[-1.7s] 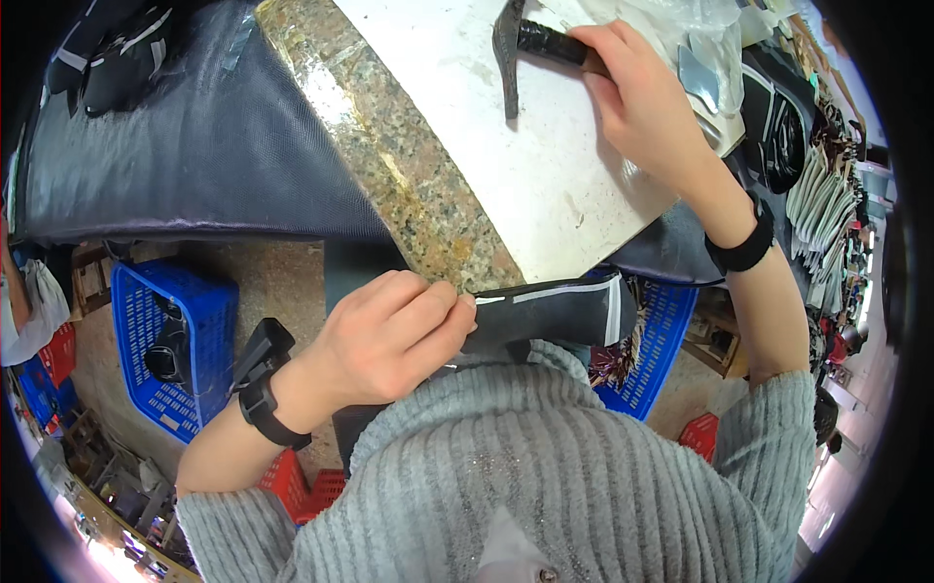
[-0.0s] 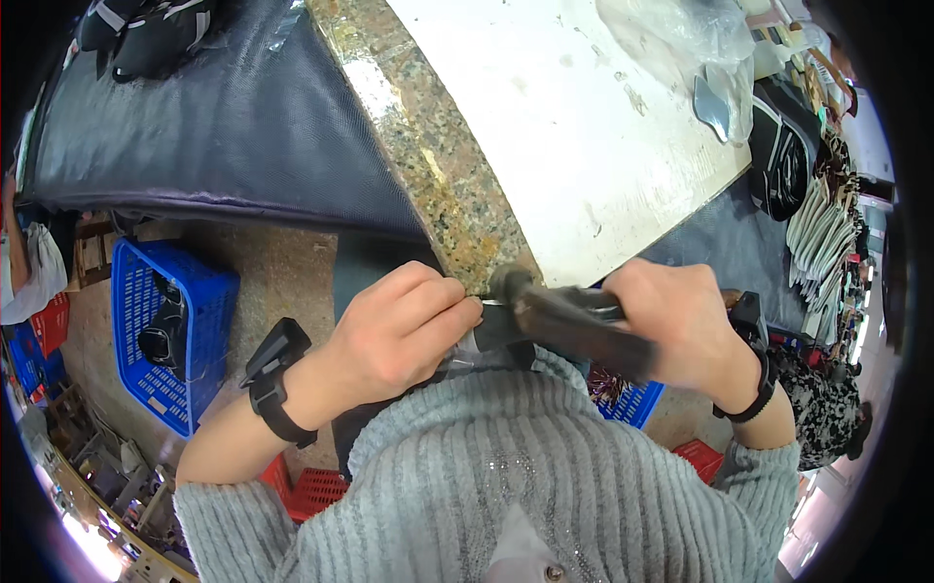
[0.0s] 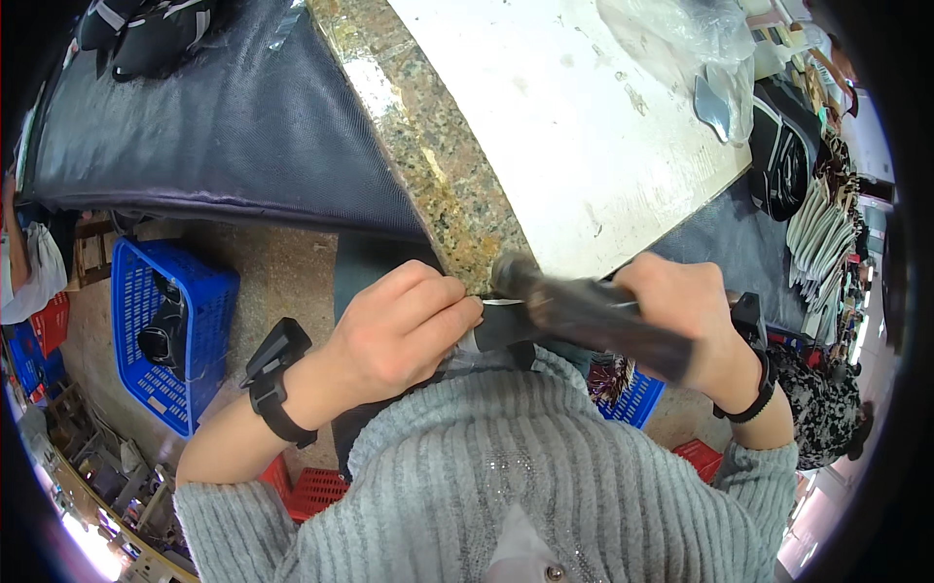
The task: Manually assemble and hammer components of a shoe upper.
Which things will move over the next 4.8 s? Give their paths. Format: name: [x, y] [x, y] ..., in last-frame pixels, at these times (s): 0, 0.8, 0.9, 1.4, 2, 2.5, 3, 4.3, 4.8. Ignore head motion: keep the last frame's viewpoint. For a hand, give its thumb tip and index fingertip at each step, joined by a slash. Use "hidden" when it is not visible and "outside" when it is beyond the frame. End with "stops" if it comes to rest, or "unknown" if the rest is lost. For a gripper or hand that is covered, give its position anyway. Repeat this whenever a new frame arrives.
wooden-handled hammer with black tape: [610, 300] [609, 322] [612, 317] [596, 313] [623, 319] [627, 320] [633, 310] [613, 320] [642, 305]
black shoe upper with gray stripes: [502, 325] [507, 330] [507, 330] [502, 339] [523, 330] [521, 331] [521, 329] [493, 344] [511, 330]
left hand: [457, 319]/[475, 304] [464, 324]/[480, 306] [465, 325]/[477, 308] [463, 322]/[468, 308] [493, 325]/[496, 305] [485, 327]/[497, 305] [481, 329]/[497, 307] [461, 321]/[448, 311] [485, 293]/[482, 289]
right hand: [591, 338]/[624, 299] [598, 346]/[634, 320] [599, 345]/[635, 318] [576, 345]/[616, 317] [605, 341]/[639, 316] [609, 339]/[641, 312] [604, 338]/[645, 312] [593, 351]/[632, 311] [614, 333]/[654, 300]

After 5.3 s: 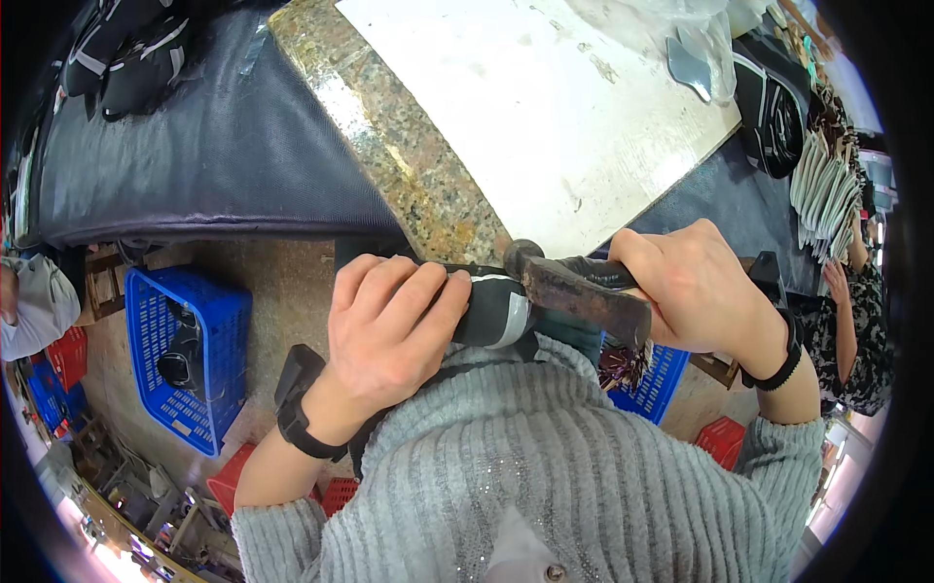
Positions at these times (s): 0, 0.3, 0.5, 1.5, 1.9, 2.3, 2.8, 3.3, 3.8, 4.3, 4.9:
wooden-handled hammer with black tape: [613, 275] [634, 134] [604, 77] [576, 70] [576, 70] [576, 70] [576, 70] [577, 68] [630, 267] [625, 291] [637, 164]
black shoe upper with gray stripes: [489, 310] [502, 309] [516, 314] [481, 308] [491, 313] [493, 313] stops
left hand: [443, 309]/[461, 281] [473, 281]/[473, 258] [477, 270]/[486, 267] [460, 315]/[460, 298] [464, 313]/[464, 281] [457, 315]/[470, 282] [441, 322]/[473, 288] [447, 326]/[480, 283] [450, 325]/[472, 287] [452, 324]/[467, 293] [459, 310]/[476, 273]
right hand: [598, 309]/[638, 272] [612, 154]/[646, 139] [593, 98]/[616, 74] [511, 271]/[503, 254] [520, 296]/[508, 278] [536, 310]/[511, 290] [537, 307]/[514, 290] [601, 99]/[583, 59] [604, 304]/[633, 271] [594, 316]/[639, 288] [617, 184]/[653, 171]

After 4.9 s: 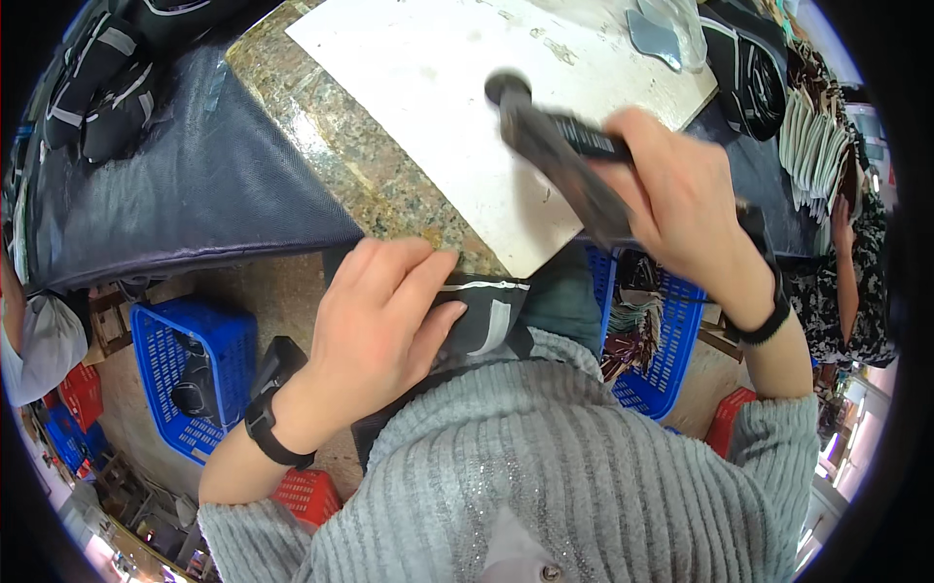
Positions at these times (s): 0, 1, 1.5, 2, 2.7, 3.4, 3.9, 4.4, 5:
wooden-handled hammer with black tape: [606, 146] [552, 89] [528, 68] stops
black shoe upper with gray stripes: [479, 318] [449, 52] [393, 5] [520, 42] [566, 128] [650, 89] [633, 76] [637, 71] [584, 92]
left hand: [442, 314]/[451, 276] [301, 63]/outside unknown
right hand: [586, 170]/[622, 151] outside outside unknown

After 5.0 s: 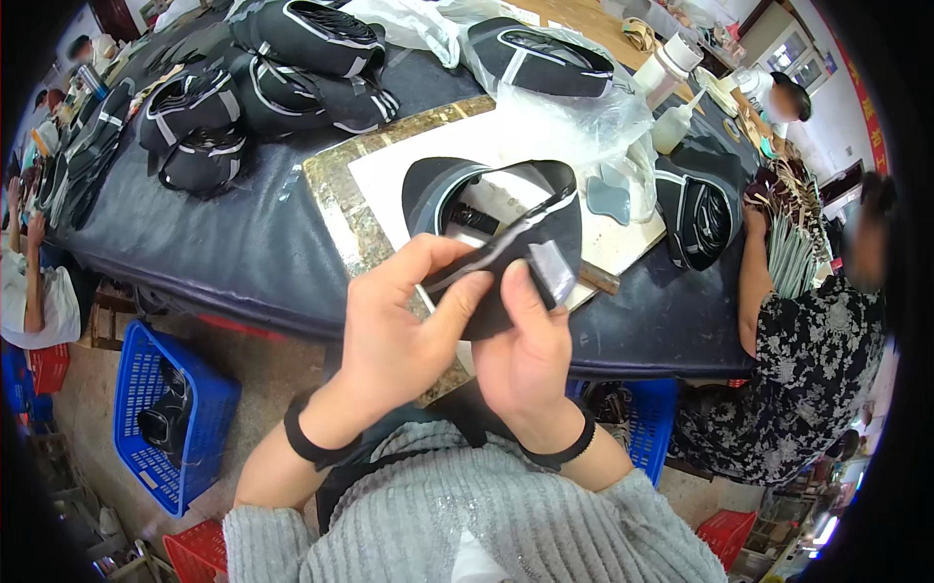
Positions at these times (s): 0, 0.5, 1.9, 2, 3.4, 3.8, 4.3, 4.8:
black shoe upper with gray stripes: [504, 248] [381, 460] [437, 388] [436, 387] [437, 386] [437, 388] [469, 389] [440, 384]
left hand: [474, 278]/[467, 259] [358, 476]/[359, 430] [382, 386]/[427, 362] [383, 387]/[427, 363] [393, 396]/[417, 368] [389, 388]/[415, 357] [419, 384]/[420, 376] [411, 353]/[416, 341]
right hand: [515, 276]/[503, 240] [434, 461]/[402, 391] [489, 374]/[460, 363] [488, 374]/[461, 363] [485, 372]/[457, 363] [488, 374]/[456, 367] [488, 374]/[460, 362] [486, 368]/[455, 359]

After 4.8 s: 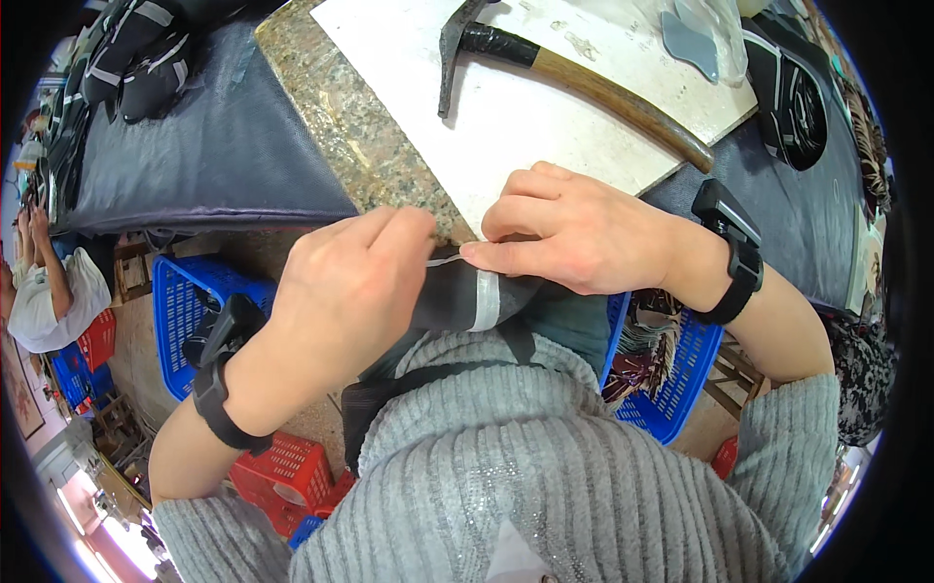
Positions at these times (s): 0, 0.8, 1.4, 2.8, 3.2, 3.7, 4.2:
wooden-handled hammer with black tape: [536, 57] [536, 57] [536, 57] [536, 57] [536, 57] [547, 43] [597, 263]
black shoe upper with gray stripes: [460, 294] [463, 299] [463, 302] [481, 302] [484, 308] [493, 300] [485, 302]
left hand: [415, 251]/[419, 234] [402, 316]/[428, 269] [407, 314]/[430, 275] [426, 310]/[463, 254] [434, 305]/[467, 259] [441, 310]/[467, 267] [435, 313]/[465, 270]
right hand: [527, 266]/[481, 255] [531, 274]/[468, 264] [529, 284]/[471, 265] [567, 85]/[546, 44] [542, 306]/[512, 270] [557, 61]/[530, 20] [605, 307]/[613, 259]

